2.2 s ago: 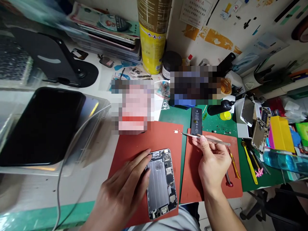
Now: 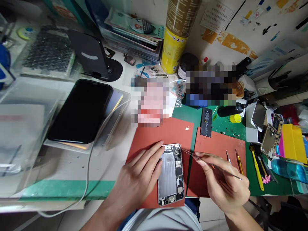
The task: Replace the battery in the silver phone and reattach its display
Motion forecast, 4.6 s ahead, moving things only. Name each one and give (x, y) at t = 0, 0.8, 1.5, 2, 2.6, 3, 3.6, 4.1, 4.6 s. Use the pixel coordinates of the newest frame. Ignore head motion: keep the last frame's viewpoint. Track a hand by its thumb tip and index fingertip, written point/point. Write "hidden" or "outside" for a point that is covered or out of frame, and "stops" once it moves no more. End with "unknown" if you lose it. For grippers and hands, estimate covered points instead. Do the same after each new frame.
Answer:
metal tweezers: (212, 164) (200, 153) (199, 151) (199, 151) (207, 153) (260, 169) (255, 165) (243, 162) (243, 162)
silver screwdriver with red cap: (228, 158) (228, 158) (228, 158) (228, 158) (228, 158) (228, 158) (228, 158) (251, 171) (236, 186)
left hand: (159, 161)/(168, 149) (163, 164)/(177, 154) (168, 163)/(178, 152) (169, 162)/(178, 151) (168, 162)/(179, 150) (167, 160)/(180, 149) (173, 164)/(187, 150) (169, 161)/(180, 151) (169, 164)/(179, 153)
right hand: (201, 164)/(202, 158) (195, 156)/(195, 153) (195, 153)/(196, 152) (195, 153)/(196, 151) (202, 156)/(202, 154) (257, 173)/(261, 169) (252, 169)/(248, 164) (237, 175)/(237, 173) (225, 169)/(231, 173)

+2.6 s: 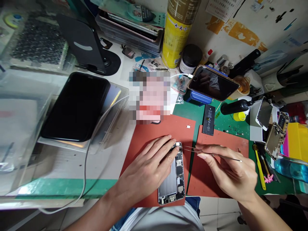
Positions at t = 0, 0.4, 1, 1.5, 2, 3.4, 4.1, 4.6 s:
metal tweezers: (212, 154) (268, 171) (259, 165) (247, 162) stops
silver screwdriver with red cap: (240, 178) (240, 178) (240, 178) (251, 170) (244, 187) (190, 159) (192, 165) (186, 181)
left hand: (168, 160)/(180, 149) (167, 159)/(181, 147) (174, 163)/(189, 149) (169, 160)/(181, 149) (170, 162)/(181, 151) (172, 162)/(180, 149) (172, 163)/(181, 149) (176, 165)/(181, 149)
right hand: (205, 156)/(205, 154) (262, 174)/(267, 170) (255, 169)/(251, 164) (239, 174)/(239, 172) (228, 169)/(235, 174) (199, 155)/(208, 144) (206, 156)/(220, 147) (203, 164)/(211, 155)

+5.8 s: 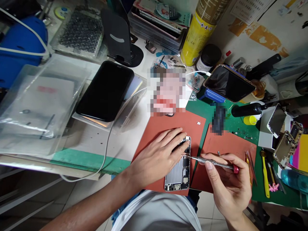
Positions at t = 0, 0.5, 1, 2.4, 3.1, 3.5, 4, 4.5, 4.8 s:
silver screwdriver with red cap: (212, 162) (222, 156) (213, 149) (204, 145) (204, 145) (204, 145) (204, 144) (212, 146) (211, 147)
right hand: (208, 167)/(222, 160) (215, 159)/(236, 154) (209, 154)/(222, 143) (202, 144)/(205, 144) (203, 145)/(201, 144) (202, 145)/(202, 145) (201, 143)/(203, 144) (209, 145)/(218, 143) (209, 146)/(216, 145)

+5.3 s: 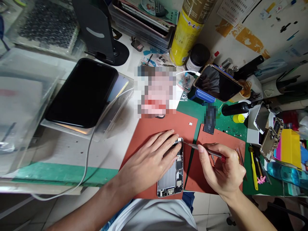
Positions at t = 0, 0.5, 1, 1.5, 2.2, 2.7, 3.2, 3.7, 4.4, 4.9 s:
silver screwdriver with red cap: (203, 150) (204, 150) (219, 151) (211, 167) (209, 169) (210, 171) (206, 169) (204, 168) stops
small silver metal bracket: (191, 124) (191, 124) (191, 124) (191, 124) (193, 124) (192, 139) (184, 141) stops
right hand: (202, 148)/(208, 149) (202, 148)/(209, 147) (217, 154)/(229, 157) (212, 175)/(215, 176) (209, 173)/(212, 173) (210, 174)/(213, 175) (205, 172)/(209, 175) (203, 172)/(208, 175) stops

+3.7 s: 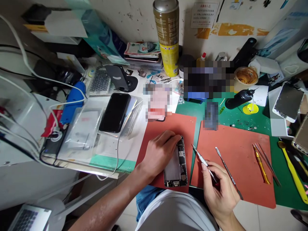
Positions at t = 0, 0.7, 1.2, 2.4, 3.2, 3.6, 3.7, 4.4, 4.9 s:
silver screwdriver with red cap: (205, 163) (204, 163) (204, 163) (210, 133) (201, 140) (190, 147) (193, 147) (196, 157) (195, 155)
left hand: (175, 139)/(180, 138) (175, 139)/(180, 138) (172, 140)/(180, 137) (169, 148)/(172, 149) (167, 148)/(168, 144) (166, 152)/(169, 151) (167, 152)/(169, 152) (170, 153)/(171, 155) (171, 154)/(172, 155)
right hand: (206, 167)/(207, 169) (205, 167)/(206, 169) (205, 168)/(206, 168) (206, 136)/(213, 127) (200, 139)/(210, 137) (191, 146)/(198, 143) (194, 147)/(202, 144) (195, 161)/(202, 155) (195, 160)/(200, 153)

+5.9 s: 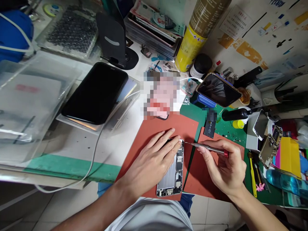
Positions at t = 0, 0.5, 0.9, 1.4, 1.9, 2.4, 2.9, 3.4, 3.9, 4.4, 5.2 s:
silver screwdriver with red cap: (206, 148) (203, 146) (203, 146) (198, 143) (199, 142) (198, 144) (198, 143) (199, 144) (200, 144) (222, 136) (211, 147)
left hand: (169, 153)/(183, 143) (168, 154)/(182, 143) (168, 154)/(182, 143) (170, 154)/(181, 142) (169, 153)/(181, 143) (170, 154)/(181, 142) (171, 154)/(181, 143) (169, 154)/(181, 142) (168, 152)/(180, 143) (168, 152)/(181, 143) (176, 153)/(182, 144)
right hand: (202, 150)/(211, 143) (201, 149)/(208, 142) (201, 147)/(203, 142) (192, 143)/(192, 139) (191, 142)/(196, 141) (193, 141)/(196, 144) (195, 144)/(193, 143) (194, 144)/(193, 145) (193, 144)/(195, 144) (216, 133)/(225, 133) (213, 142)/(218, 144)

